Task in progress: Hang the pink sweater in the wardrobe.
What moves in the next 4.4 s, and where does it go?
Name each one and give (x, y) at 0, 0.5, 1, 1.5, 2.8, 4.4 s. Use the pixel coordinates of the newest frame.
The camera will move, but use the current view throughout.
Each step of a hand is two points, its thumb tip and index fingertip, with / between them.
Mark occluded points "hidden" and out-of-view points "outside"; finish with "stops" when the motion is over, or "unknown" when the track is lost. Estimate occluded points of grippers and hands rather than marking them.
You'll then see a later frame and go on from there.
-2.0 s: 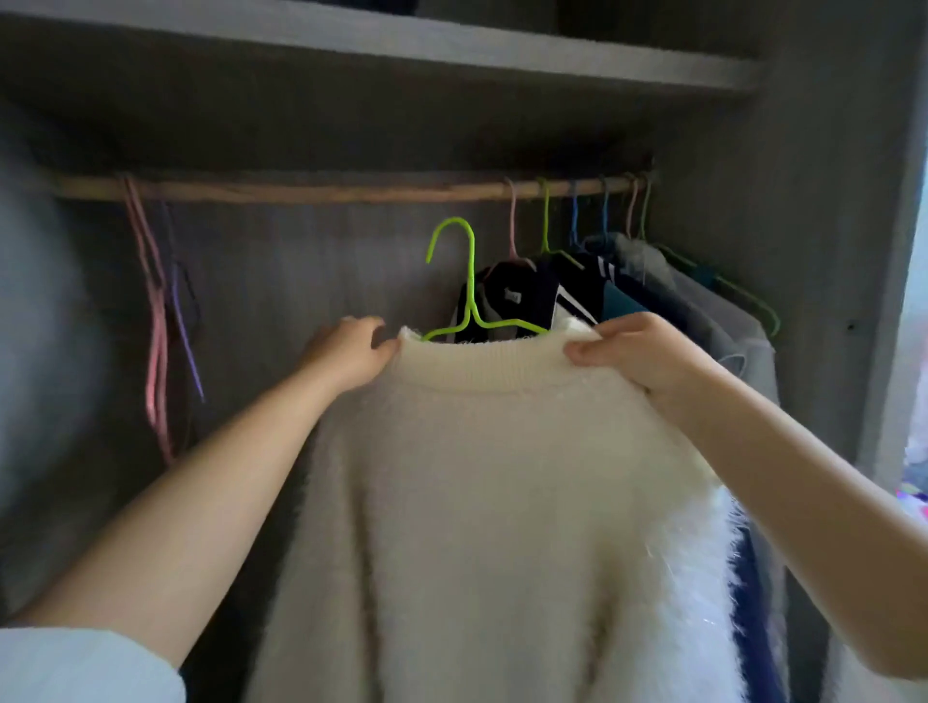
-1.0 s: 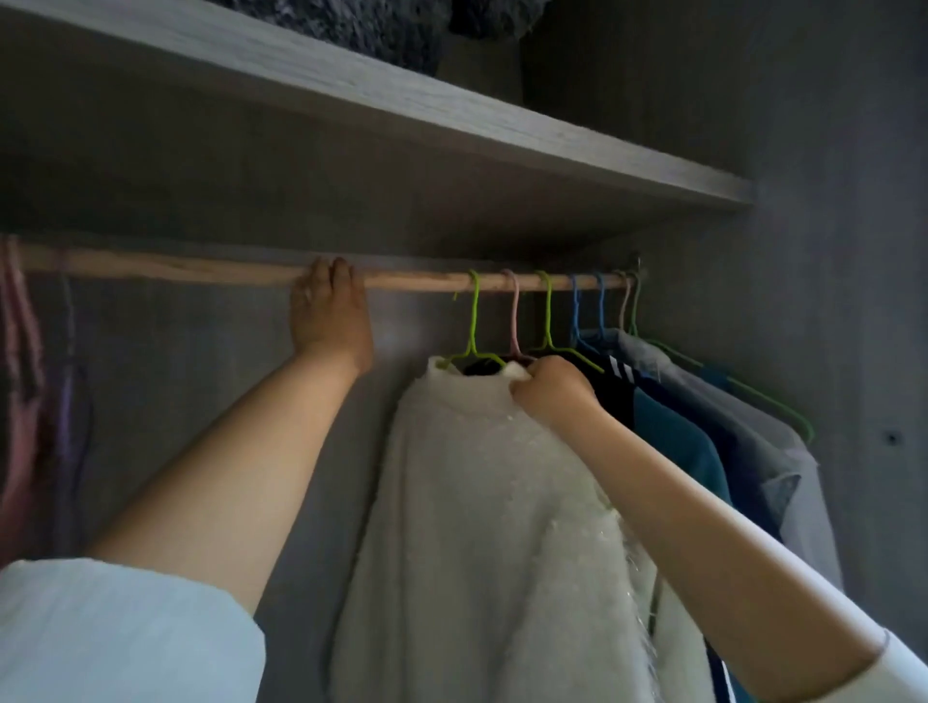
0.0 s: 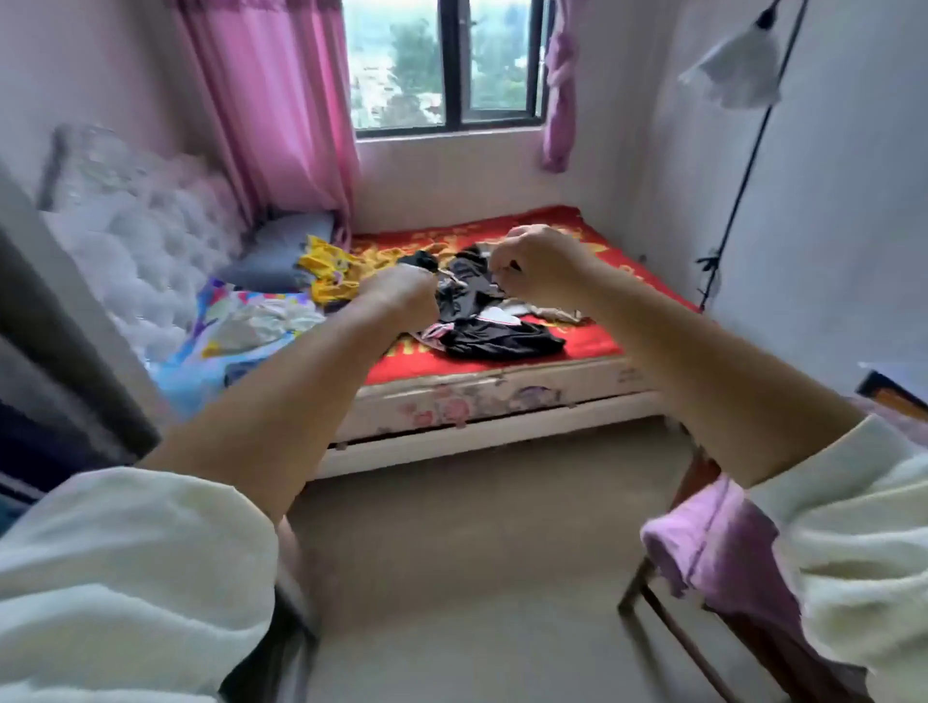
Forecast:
pink knit sweater: (732, 558) (732, 558) (881, 486) (911, 460) (907, 456) (349, 490)
left hand: (417, 299)/(420, 301) (828, 377)/(826, 373) (853, 395)/(819, 408) (862, 364)/(860, 367) (820, 411)/(827, 387) (369, 636)/(276, 631)
right hand: (496, 265)/(487, 267) outside outside outside outside (385, 236)/(360, 258)

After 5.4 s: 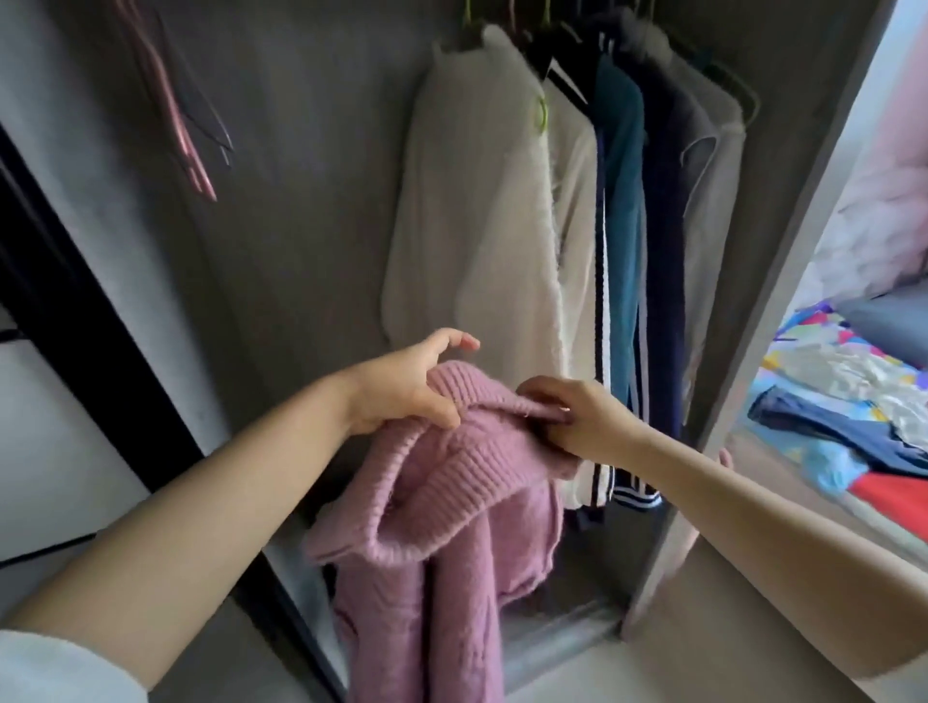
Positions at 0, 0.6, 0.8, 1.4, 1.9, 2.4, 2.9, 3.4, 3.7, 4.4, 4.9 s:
pink knit sweater: (442, 522) (489, 451) (512, 440) (401, 468) (150, 500) (107, 483) (135, 471) (245, 539) (315, 548) (410, 547) (408, 569)
purple hanger: (203, 101) (203, 101) (203, 101) (203, 101) (203, 101) (188, 67) (301, 70) (502, 335) (518, 336) (504, 359) (499, 378)
left hand: (454, 433)/(483, 360) (363, 382)/(362, 369) (470, 400)/(459, 383) (264, 305)/(264, 282) outside outside outside (130, 313)/(146, 208) (230, 358)/(229, 338) (379, 405)/(367, 370) (414, 431)/(378, 400)
right hand: (542, 415)/(510, 387) (495, 236)/(479, 221) (513, 223)/(510, 214) (471, 294)/(469, 297) (213, 88)/(216, 114) (223, 75)/(226, 103) (368, 142)/(370, 175) (501, 268)/(487, 287) (520, 299)/(516, 316) (469, 348)/(485, 358) (454, 362)/(466, 377)

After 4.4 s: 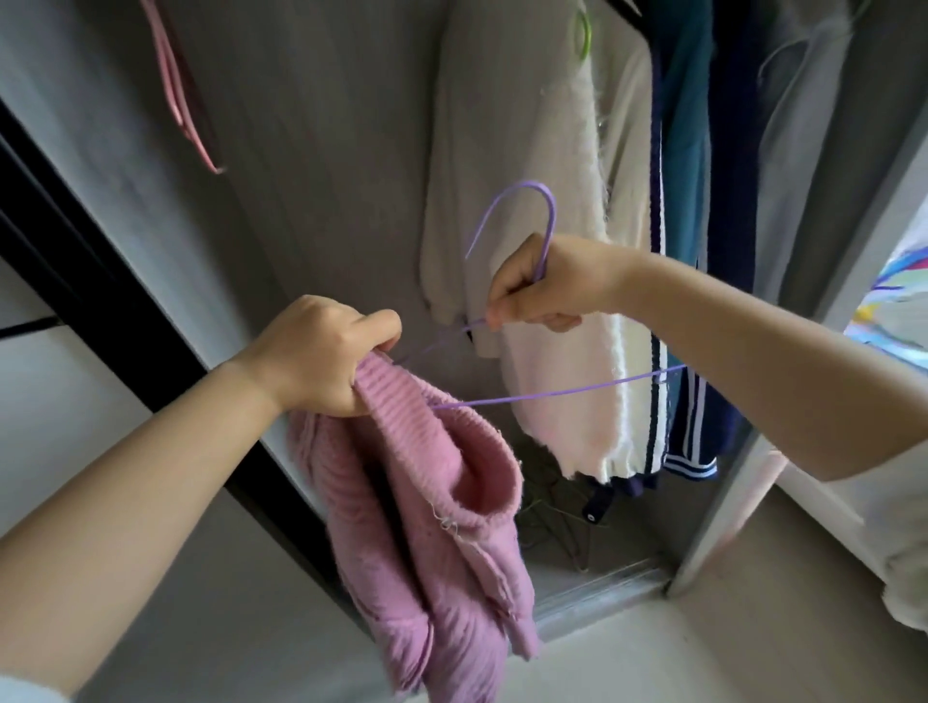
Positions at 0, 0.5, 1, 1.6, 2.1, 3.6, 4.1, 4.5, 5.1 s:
pink knit sweater: (428, 529) (419, 557) (335, 512) (382, 527) (352, 510) (441, 482) (409, 460) (388, 446) (400, 381)
purple hanger: (529, 333) (523, 355) (533, 366) (497, 368) (355, 292) (308, 335) (361, 328) (320, 251) (250, 122)
left hand: (396, 385)/(381, 348) (428, 414)/(387, 384) (373, 323)/(295, 269) (417, 350)/(346, 365) (273, 311)/(224, 357) (258, 371)/(298, 421) (274, 340)/(265, 387) (249, 293)/(200, 336) (200, 187)/(152, 256)
right hand: (492, 321)/(506, 334) (473, 338)/(485, 355) (525, 293)/(533, 332) (433, 287)/(467, 319) (474, 465)/(459, 436) (574, 279)/(547, 290) (550, 273)/(508, 290) (496, 241)/(497, 240) (557, 228)/(524, 136)

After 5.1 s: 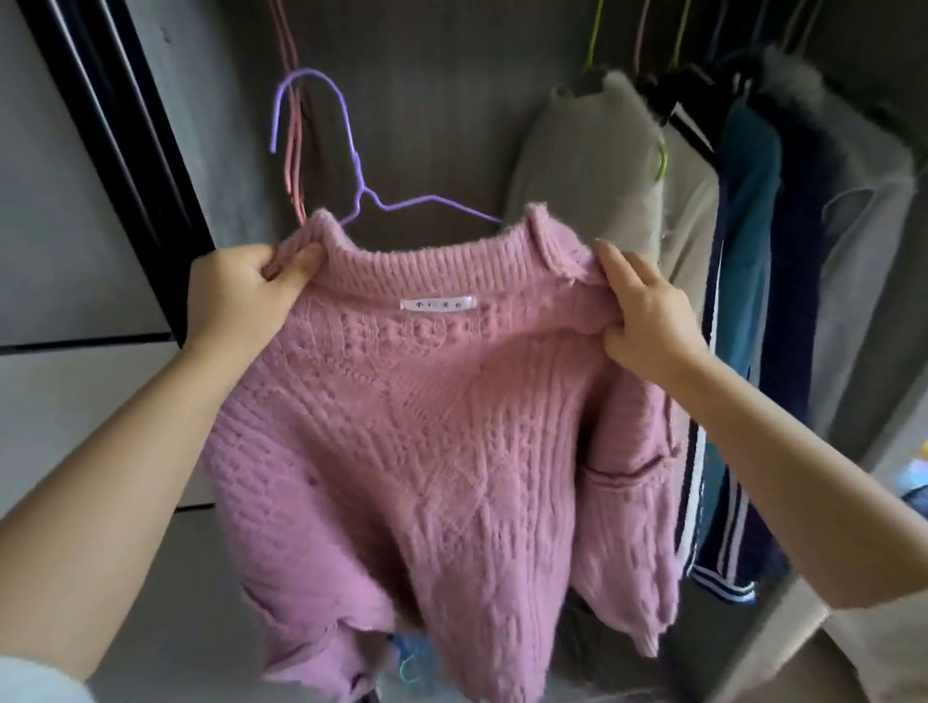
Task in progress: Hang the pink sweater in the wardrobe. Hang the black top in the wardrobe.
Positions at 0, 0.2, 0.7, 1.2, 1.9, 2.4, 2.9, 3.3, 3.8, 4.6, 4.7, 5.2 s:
pink knit sweater: (450, 442) (445, 463) (465, 464) (459, 479) (536, 470) (626, 340) (585, 212) (533, 192) (522, 236) (586, 338) hidden hidden
purple hanger: (370, 203) (364, 223) (367, 233) (432, 251) (523, 250) (649, 62) outside (542, 1) (529, 49) hidden hidden hidden
left hand: (323, 251)/(266, 298) (324, 276)/(265, 317) (324, 285)/(280, 327) (375, 276)/(315, 331) (410, 320)/(368, 350) (477, 170)/(446, 144) (432, 50)/(412, 19) (425, 35)/outside (431, 82)/(417, 23) outside outside outside
right hand: (616, 323)/(596, 239) (681, 336)/(629, 332) (616, 321)/(605, 327) (582, 358)/(646, 368) (658, 325)/(719, 346) (779, 166)/(775, 132) (640, 47)/(627, 34) (579, 53)/(579, 25) (568, 135)/(571, 71) outside outside unknown

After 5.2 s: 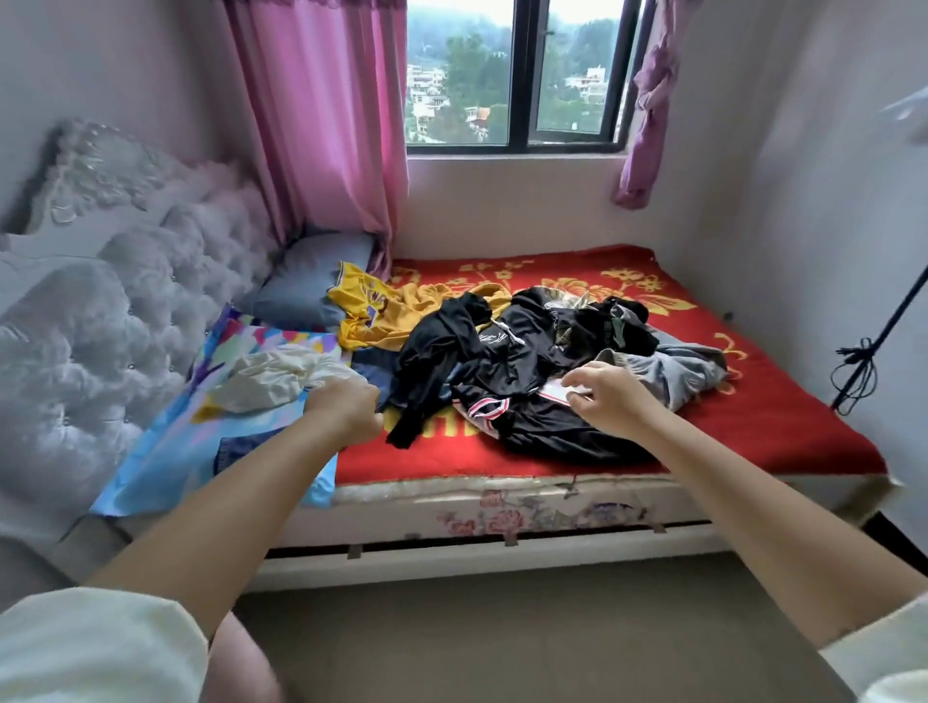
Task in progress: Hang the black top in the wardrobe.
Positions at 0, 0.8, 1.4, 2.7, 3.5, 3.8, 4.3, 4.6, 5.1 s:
black top: (432, 355) (432, 355) (432, 355) (432, 355) (432, 350) (449, 334) (453, 350) (466, 343) (487, 378)
left hand: (376, 409)/(367, 401) (486, 335)/(479, 339) (531, 330)/(527, 336) (543, 360)/(535, 360) (470, 346)/(470, 348) (485, 356)/(483, 347) (472, 387)/(473, 375) (470, 383)/(463, 377) (499, 370)/(470, 381)
right hand: (565, 392)/(557, 381) (568, 335)/(560, 339) (621, 353)/(614, 358) (587, 341)/(584, 342) (533, 341)/(528, 343) (519, 336)/(515, 338) (484, 355)/(488, 351) (511, 336)/(509, 330) (575, 391)/(577, 397)

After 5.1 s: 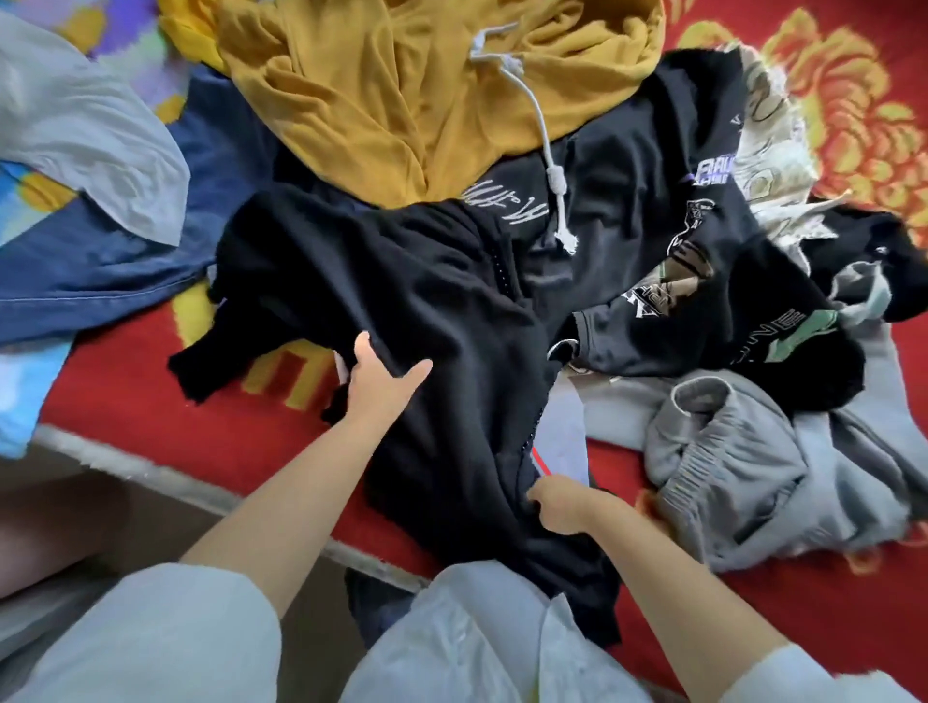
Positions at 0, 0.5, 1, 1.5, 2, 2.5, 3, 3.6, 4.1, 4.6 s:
black top: (413, 333) (457, 414) (483, 487) (473, 518) outside outside hidden hidden hidden hidden
left hand: (423, 362)/(359, 340) (444, 447)/(427, 387) (449, 504)/(438, 497) (425, 555)/(401, 561) (484, 671)/(488, 617) unknown
right hand: (550, 504)/(540, 523) (616, 606)/(620, 607) (589, 530)/(598, 516) (582, 528)/(581, 512) outside unknown

